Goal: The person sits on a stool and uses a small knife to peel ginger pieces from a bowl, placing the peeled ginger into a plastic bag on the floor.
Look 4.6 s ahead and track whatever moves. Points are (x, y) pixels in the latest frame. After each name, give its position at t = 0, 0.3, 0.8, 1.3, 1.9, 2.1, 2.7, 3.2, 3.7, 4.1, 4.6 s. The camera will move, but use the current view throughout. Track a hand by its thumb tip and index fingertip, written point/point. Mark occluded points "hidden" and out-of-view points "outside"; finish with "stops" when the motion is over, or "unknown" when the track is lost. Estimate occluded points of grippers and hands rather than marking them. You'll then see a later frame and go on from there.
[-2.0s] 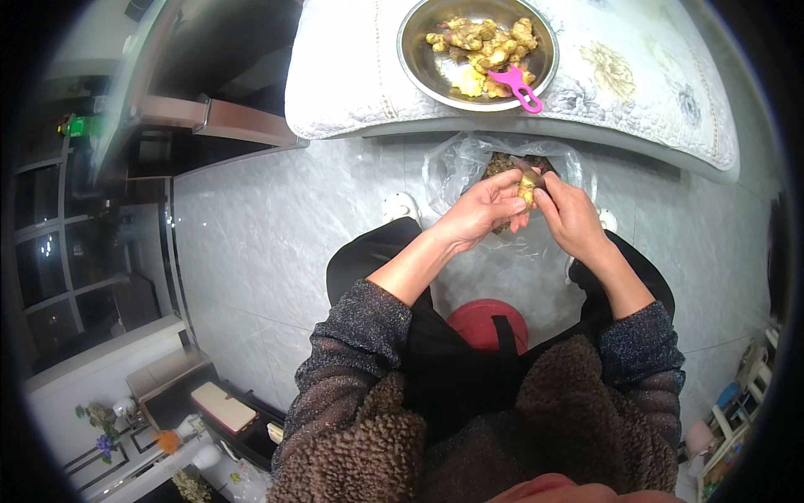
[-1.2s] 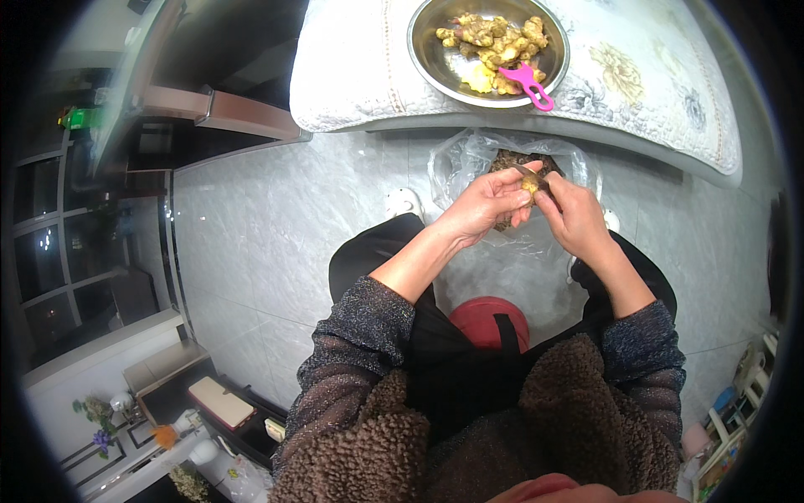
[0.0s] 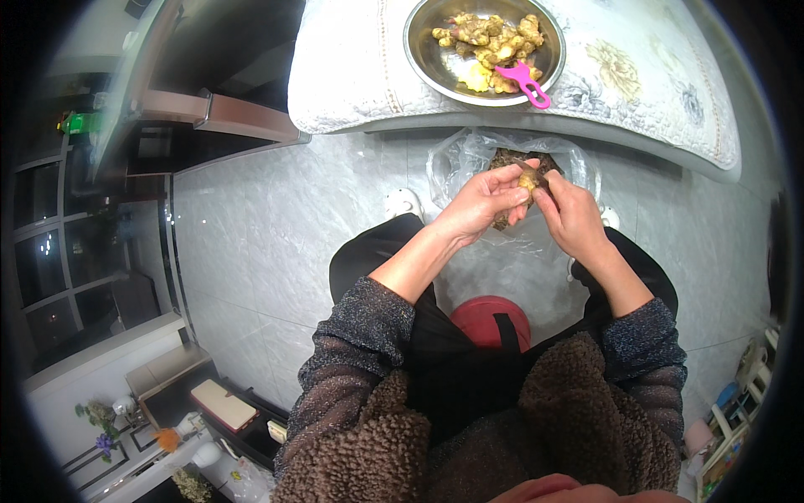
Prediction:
small paring knife: (535, 175) (535, 175) (527, 182) (543, 171) (533, 177) (540, 172) (530, 182) (527, 185) (541, 175) (527, 189) (531, 183)

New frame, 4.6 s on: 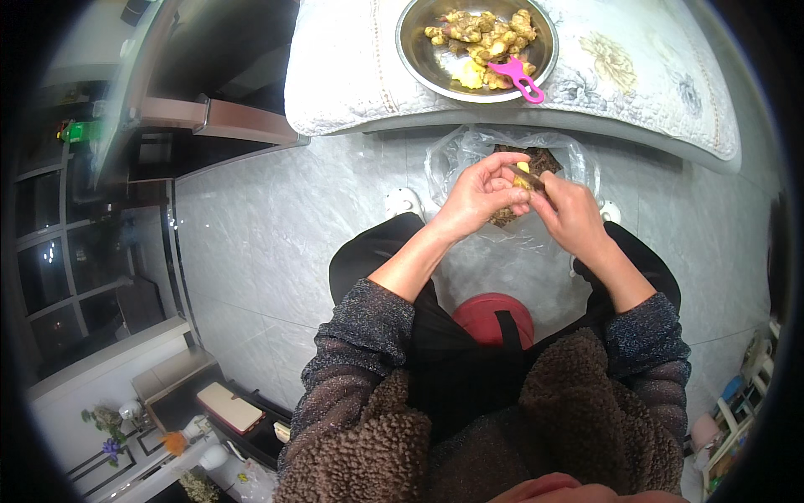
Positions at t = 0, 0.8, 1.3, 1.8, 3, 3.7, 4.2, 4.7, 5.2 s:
small ginger piece: (521, 177) (525, 176) (524, 176) (523, 175) (527, 194) (524, 198) (526, 192) (528, 189) (528, 180)
left hand: (524, 193)/(527, 162) (523, 194)/(527, 159) (523, 190)/(528, 159) (522, 191)/(527, 163) (521, 208)/(536, 183) (523, 213)/(538, 181) (524, 209)/(539, 177) (527, 206)/(541, 172) (526, 199)/(535, 165)

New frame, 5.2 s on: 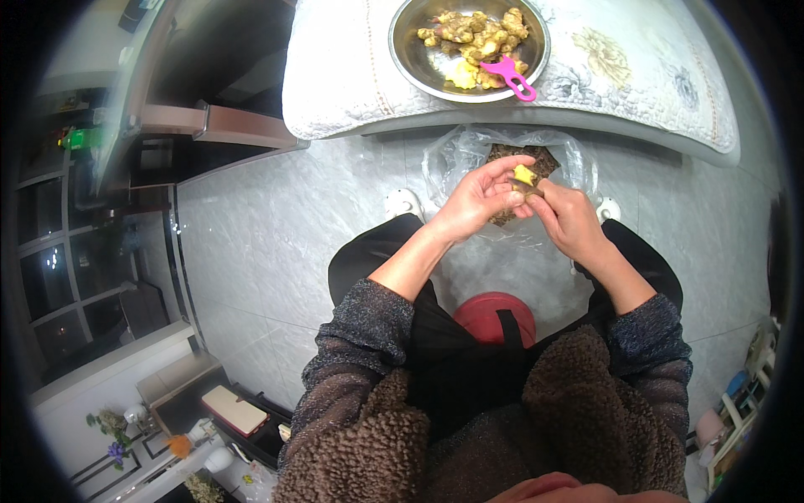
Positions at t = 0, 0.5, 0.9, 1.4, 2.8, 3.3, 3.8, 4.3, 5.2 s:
small paring knife: (526, 189) (535, 176) (534, 174) (524, 185) (529, 175) (538, 168) (543, 165) (533, 167) (533, 165)
left hand: (522, 198)/(531, 163) (523, 198)/(533, 161) (521, 195)/(528, 161) (522, 194)/(526, 163) (523, 188)/(521, 163) (522, 185)/(519, 164) (512, 180)/(519, 173) (513, 183)/(519, 172) (512, 187)/(513, 171)
right hand: (528, 202)/(534, 193) (530, 198)/(541, 186) (533, 196)/(547, 191) (528, 200)/(539, 195) (529, 194)/(538, 188) (528, 194)/(529, 171) (535, 189)/(532, 168) (542, 181)/(543, 181) (544, 179)/(550, 180)

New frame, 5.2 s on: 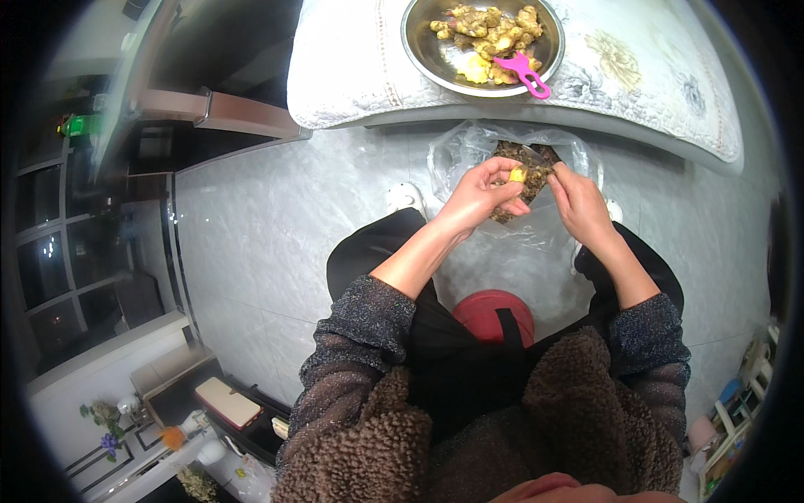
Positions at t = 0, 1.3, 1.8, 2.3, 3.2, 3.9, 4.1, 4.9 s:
small paring knife: (541, 163) (537, 175) (538, 175) (531, 182) (533, 172) (526, 174) (534, 169) (536, 161)
right hand: (552, 178)/(557, 179) (536, 192)/(553, 190) (537, 190)/(555, 190) (538, 191)/(552, 194) (543, 188)/(548, 183) (539, 190)/(545, 189) (543, 184)/(549, 182) (546, 177)/(545, 166)

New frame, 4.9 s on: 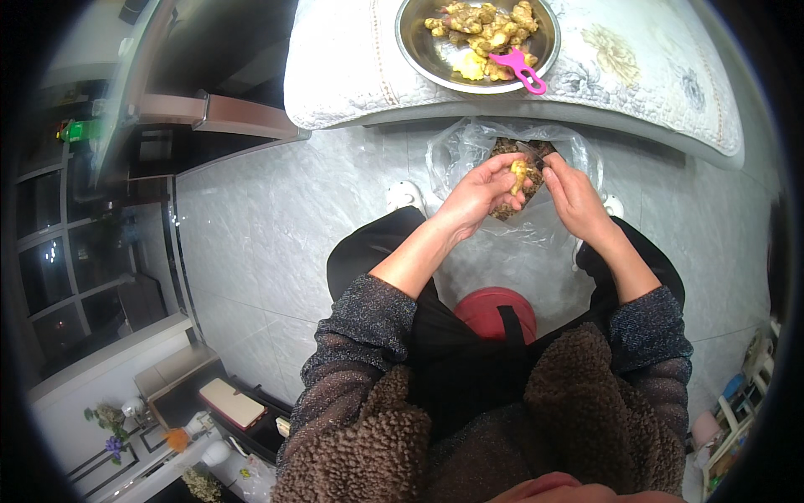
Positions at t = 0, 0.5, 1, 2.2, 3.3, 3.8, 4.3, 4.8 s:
small paring knife: (534, 157) (522, 174) (518, 175) (519, 176) (534, 176) (534, 179) (537, 176) (530, 177)
left hand: (515, 175)/(525, 162) (521, 190)/(521, 173) (517, 189)/(521, 182) stops
right hand: (545, 173)/(544, 162) (539, 190)/(543, 181) (536, 191)/(539, 183) (535, 191)/(540, 186) (530, 190)/(543, 180) (529, 192)/(544, 186) stops

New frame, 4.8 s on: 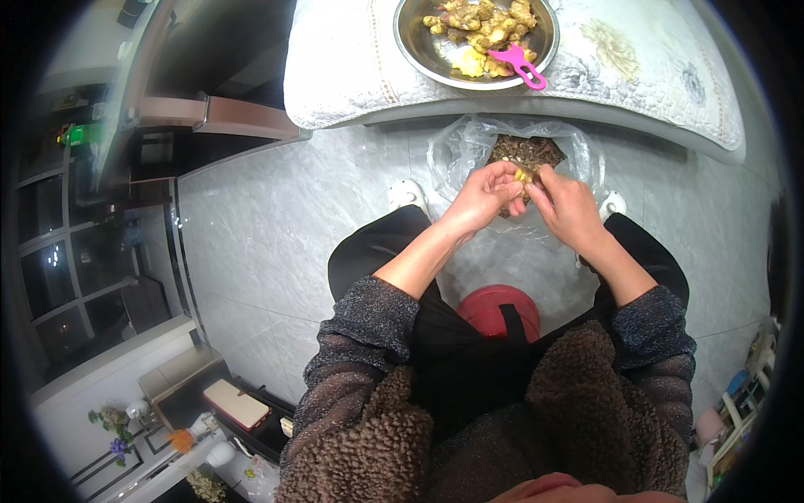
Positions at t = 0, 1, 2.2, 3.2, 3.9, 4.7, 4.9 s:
left hand: (521, 184)/(528, 177) (523, 190)/(531, 162) (523, 184)/(533, 172) (522, 185)/(533, 171) (521, 185)/(531, 171) (516, 175)/(525, 156) (520, 177)/(529, 157)

